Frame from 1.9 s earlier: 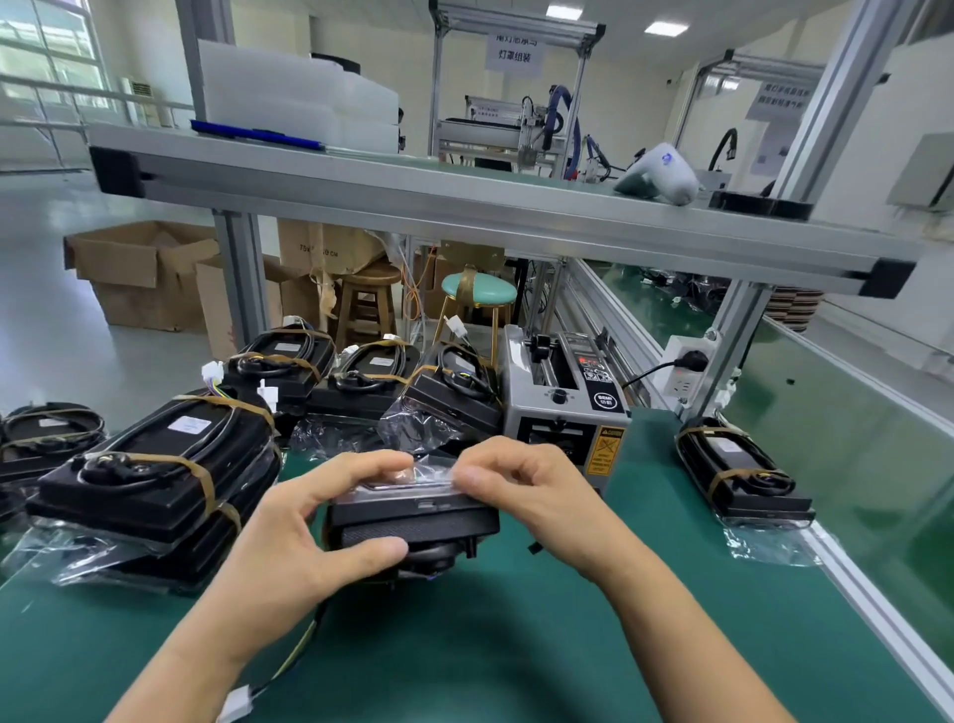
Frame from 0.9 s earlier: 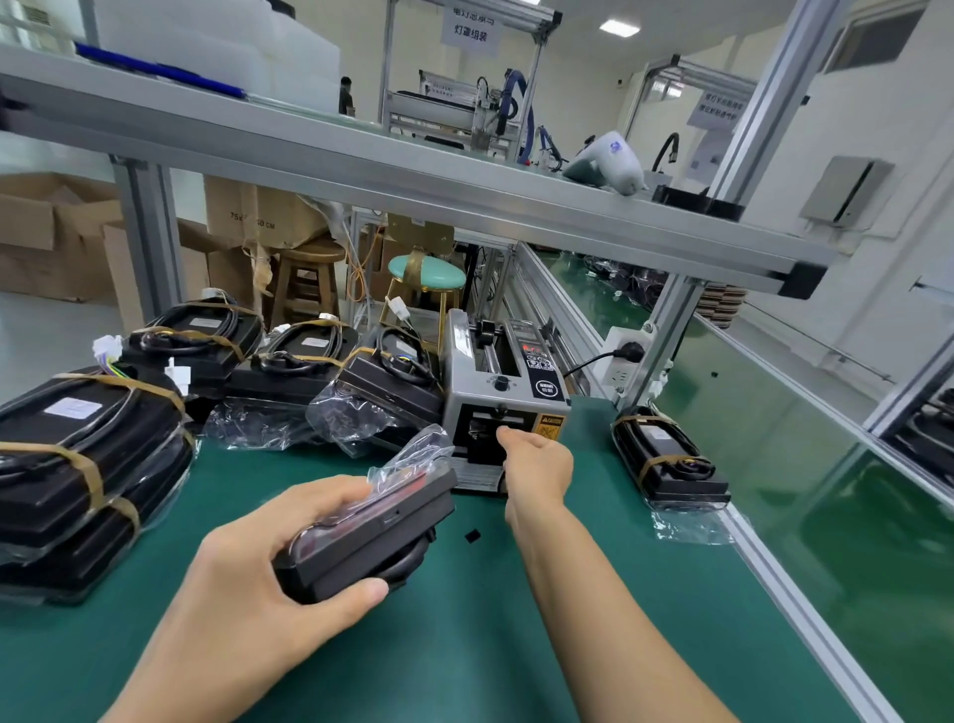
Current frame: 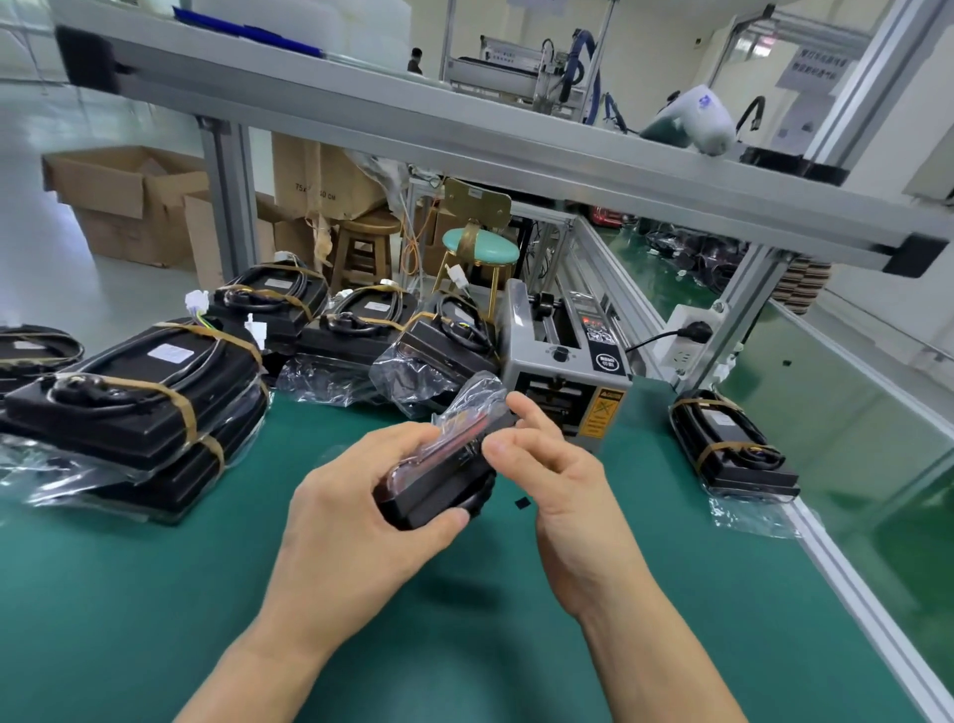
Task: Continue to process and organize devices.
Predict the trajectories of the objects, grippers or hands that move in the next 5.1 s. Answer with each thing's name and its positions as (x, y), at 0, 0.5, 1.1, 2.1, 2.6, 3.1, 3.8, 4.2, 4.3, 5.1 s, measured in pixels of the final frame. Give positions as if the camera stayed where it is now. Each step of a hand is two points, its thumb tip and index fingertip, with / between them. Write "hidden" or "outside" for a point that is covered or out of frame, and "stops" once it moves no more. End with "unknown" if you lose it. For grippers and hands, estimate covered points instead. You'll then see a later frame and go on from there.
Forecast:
black lamp unit with rubber bands, plastic film and cable: (443, 471) (442, 466) (441, 466) (442, 474) (419, 464) (392, 487) (416, 531) (414, 513) (411, 514) (417, 496)
left hand: (466, 526)/(456, 438) (466, 520)/(456, 435) (467, 517)/(459, 435) (463, 523)/(454, 436) (443, 520)/(433, 433) (330, 510)/(362, 412) (380, 465)/(389, 447) (333, 466)/(318, 422) (315, 457)/(290, 408) (407, 565)/(384, 474)
right hand: (475, 450)/(472, 455) (466, 456)/(459, 458) (465, 456)/(460, 460) (475, 447)/(494, 418) (427, 484)/(479, 396) (424, 536)/(428, 455) (449, 556)/(434, 485) (461, 527)/(429, 469) (466, 513)/(428, 465) (564, 406)/(557, 409)

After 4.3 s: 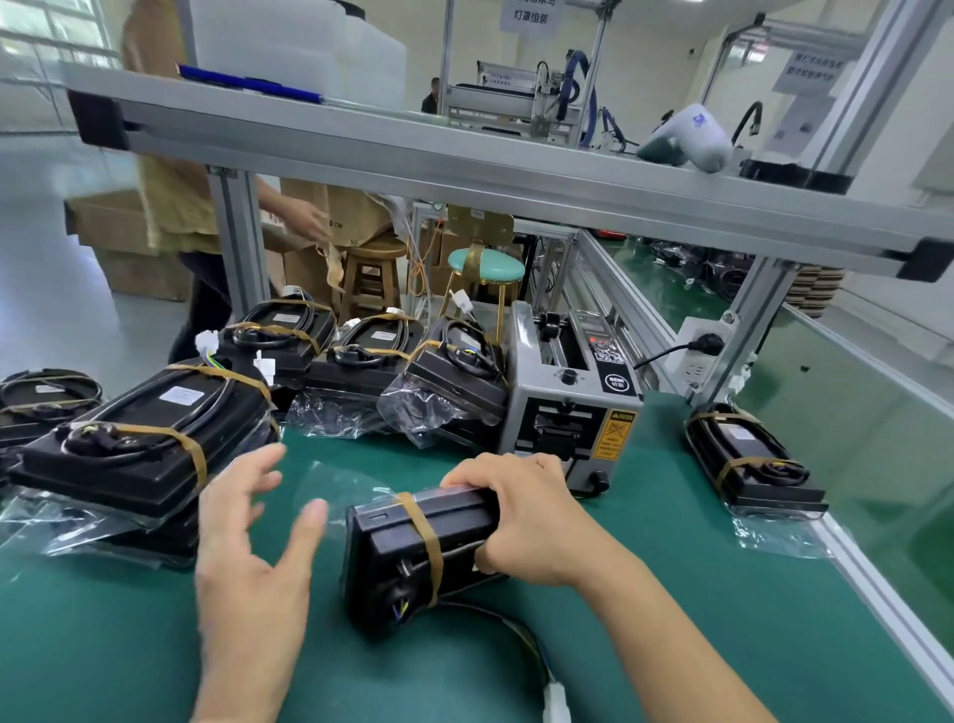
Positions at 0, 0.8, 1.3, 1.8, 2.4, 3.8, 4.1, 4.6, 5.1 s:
black lamp unit with rubber bands, plastic film and cable: (423, 552) (429, 532) (429, 535) (421, 553) (423, 555) (430, 556) (437, 544) (458, 546) (460, 529)
left hand: (324, 497)/(297, 450) (421, 604)/(394, 511) (426, 609)/(401, 521) (448, 609)/(416, 527) (450, 601)/(411, 527) (415, 646)/(394, 527) (421, 603)/(408, 455) (480, 461)/(470, 481) (507, 509)/(495, 466)
right hand: (479, 548)/(439, 499) (575, 429)/(569, 433) (568, 425)/(579, 437) (418, 553)/(418, 577) (396, 559)/(387, 568) (527, 520)/(546, 483) (499, 501)/(495, 484) (502, 508)/(497, 486) (526, 473)/(516, 464)

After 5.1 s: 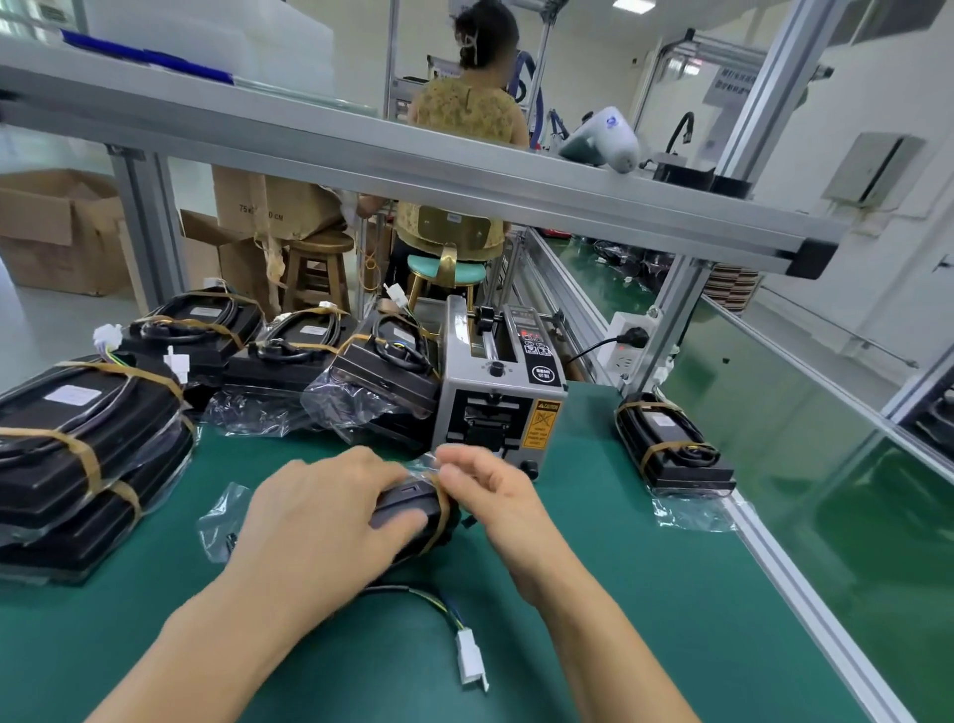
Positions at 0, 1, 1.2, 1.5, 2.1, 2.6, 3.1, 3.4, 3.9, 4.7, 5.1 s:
black lamp unit with rubber bands, plastic film and cable: (380, 522) (387, 523) (389, 526) (389, 527) (392, 527) (396, 526) (397, 519) (371, 531) (352, 550) (340, 531) (359, 526)
left hand: (424, 499)/(416, 457) (416, 522)/(396, 475) (416, 530)/(395, 486) (415, 530)/(392, 492) (411, 533)/(393, 497) (408, 535)/(395, 501) (376, 530)/(401, 478) (385, 542)/(371, 453) (334, 564)/(295, 526) (239, 514)/(247, 459) (240, 489)/(273, 465)
right hand: (451, 464)/(440, 455) (442, 443)/(439, 450) (420, 492)/(413, 503) (417, 493)/(409, 506) (422, 504)/(414, 519) (412, 495)/(431, 466) (372, 513)/(386, 447) (375, 495)/(374, 471) (457, 526)/(433, 494) (449, 490)/(437, 489) (455, 437)/(458, 421)

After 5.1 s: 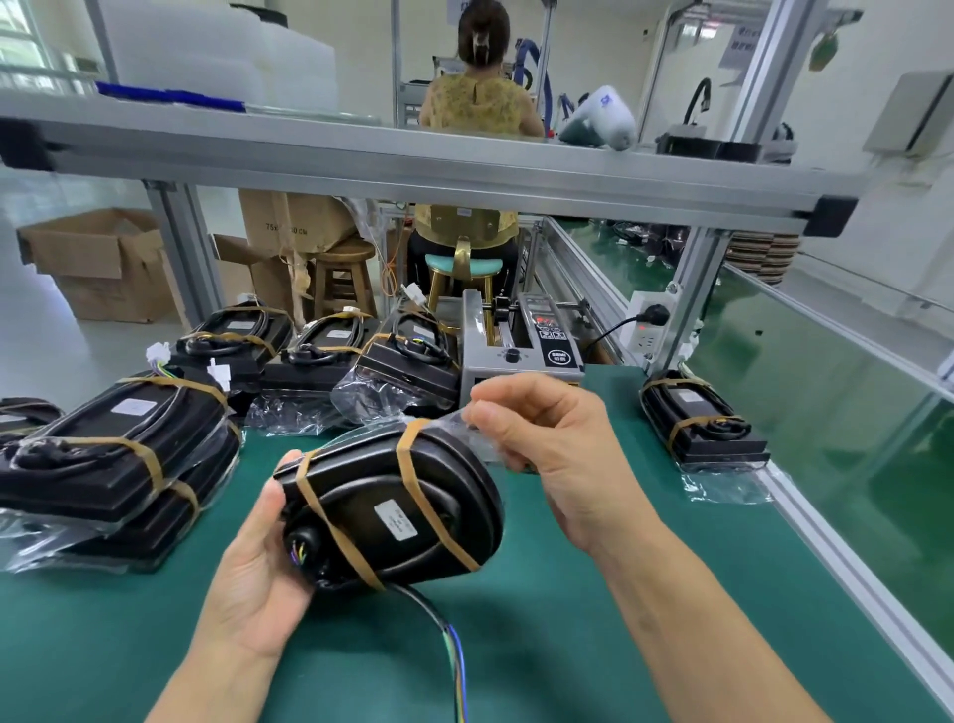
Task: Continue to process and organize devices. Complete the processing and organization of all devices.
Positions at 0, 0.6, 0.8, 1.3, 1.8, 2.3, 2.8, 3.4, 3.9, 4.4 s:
black lamp unit with rubber bands, plastic film and cable: (388, 507) (372, 516) (318, 504) (267, 495) stops
black lamp unit with rubber bands, plastic film and cable: (701, 422) (701, 422) (701, 422) (701, 422) (701, 422) (701, 422) (689, 417) (681, 512) (446, 497) (454, 518)
left hand: (281, 481)/(308, 458) (273, 525)/(328, 523) (219, 533)/(260, 537) (226, 550)/(201, 547) (336, 589)/(319, 512) (456, 550)/(451, 566) (462, 545)/(460, 540) (505, 562)/(485, 517) (436, 531)/(456, 425) (471, 565)/(458, 429)
right hand: (466, 417)/(468, 402) (446, 473)/(441, 418) (395, 511)/(390, 446) (309, 483)/(309, 459) (319, 479)/(324, 460) (640, 426)/(666, 396) (656, 436)/(721, 401) (663, 613)/(689, 458) (524, 500)/(529, 418) (417, 552)/(508, 394)

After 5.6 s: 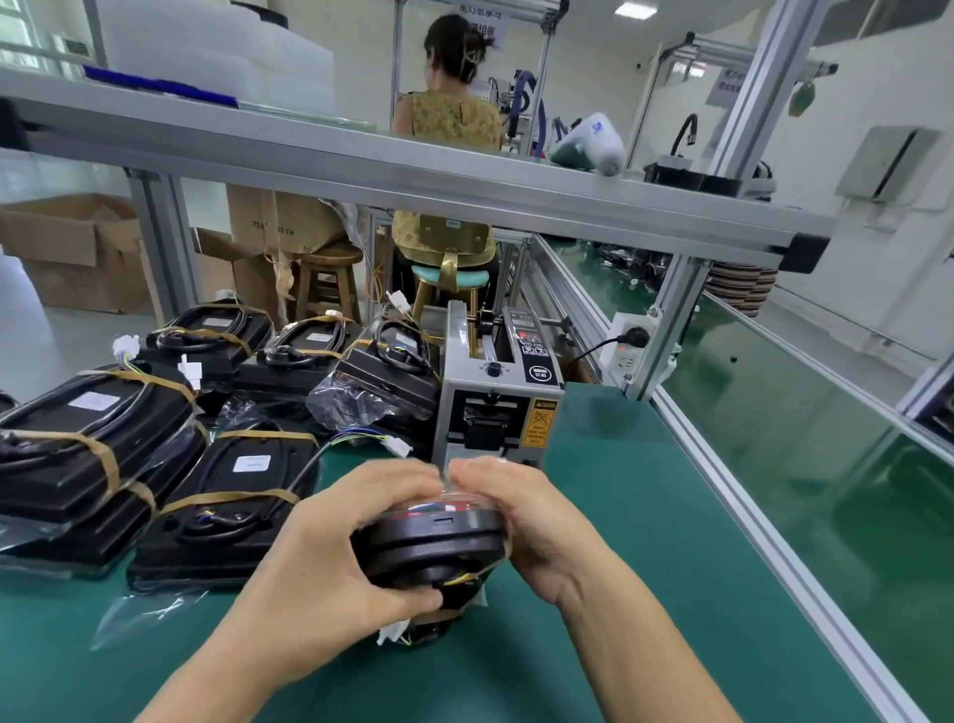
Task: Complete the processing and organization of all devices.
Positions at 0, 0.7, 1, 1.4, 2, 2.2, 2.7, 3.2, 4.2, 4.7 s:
black lamp unit with rubber bands, plastic film and cable: (432, 555) (410, 510) (403, 511) (415, 511) (423, 527) (425, 527) (433, 526) (423, 532) (445, 558) (422, 558)
left hand: (441, 611)/(455, 485) (427, 563)/(416, 473) (426, 567)/(412, 474) (442, 553)/(422, 472) (448, 544)/(425, 478) (443, 547)/(424, 480) (443, 551)/(431, 482) (434, 560)/(422, 486) (406, 566)/(386, 475) (376, 504)/(392, 501)
right hand: (444, 467)/(445, 486) (497, 408)/(498, 414) (495, 414)/(503, 425) (460, 478)/(461, 505) (451, 496)/(451, 509) (450, 497)/(452, 513) (469, 501)/(474, 480) (425, 531)/(455, 457) (470, 581)/(462, 502) (399, 509)/(410, 504)

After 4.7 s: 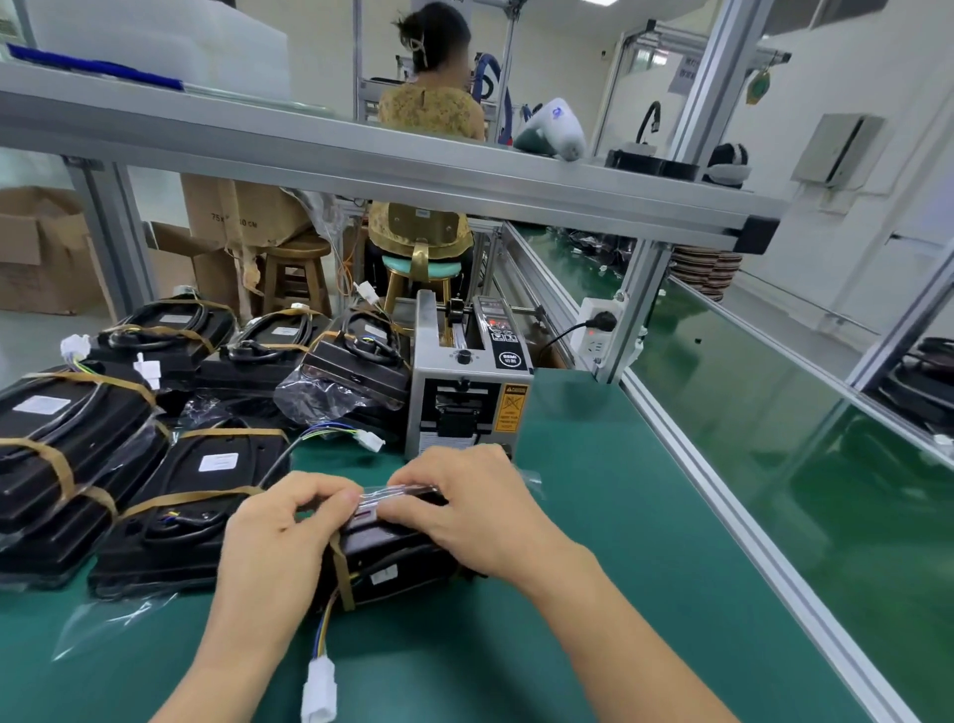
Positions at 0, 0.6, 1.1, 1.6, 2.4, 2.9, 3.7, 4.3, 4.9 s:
black lamp unit with rubber bands, plastic film and cable: (395, 544) (386, 549) (356, 544) (357, 545) (345, 559) (343, 559) (346, 562) (349, 558) (324, 557)
left hand: (349, 495)/(364, 491) (384, 599)/(376, 505) (350, 621)/(323, 528) (353, 628)/(328, 535) (365, 622)/(331, 541) (363, 620)/(329, 542) (357, 623)/(331, 543) (339, 612)/(330, 537) (314, 638)/(289, 539)
right hand: (371, 498)/(382, 493) (375, 472)/(401, 503) (474, 411)/(466, 413) (461, 400)/(474, 409) (333, 559)/(323, 580) (329, 565)/(318, 572) (336, 566)/(333, 588) (296, 585)/(358, 500) (436, 520)/(440, 476)

